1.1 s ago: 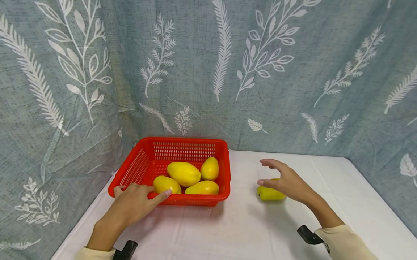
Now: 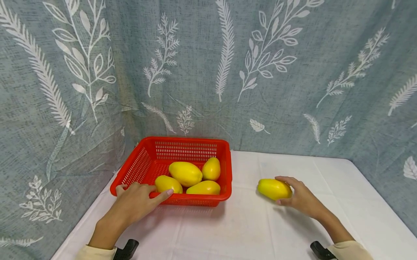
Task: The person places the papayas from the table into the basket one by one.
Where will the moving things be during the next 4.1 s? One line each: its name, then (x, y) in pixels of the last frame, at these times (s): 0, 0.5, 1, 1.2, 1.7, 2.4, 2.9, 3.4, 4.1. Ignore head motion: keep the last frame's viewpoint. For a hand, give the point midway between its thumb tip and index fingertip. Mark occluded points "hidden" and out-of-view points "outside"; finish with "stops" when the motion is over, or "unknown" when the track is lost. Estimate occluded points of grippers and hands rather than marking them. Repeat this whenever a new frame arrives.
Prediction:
yellow papaya: (274, 189) (274, 189) (275, 185) (274, 180) (260, 166) (228, 152) (206, 152) (200, 154) (199, 156)
right hand: (264, 187) (265, 187) (265, 182) (264, 177) (252, 164) (220, 151) (199, 151) (195, 153) unknown

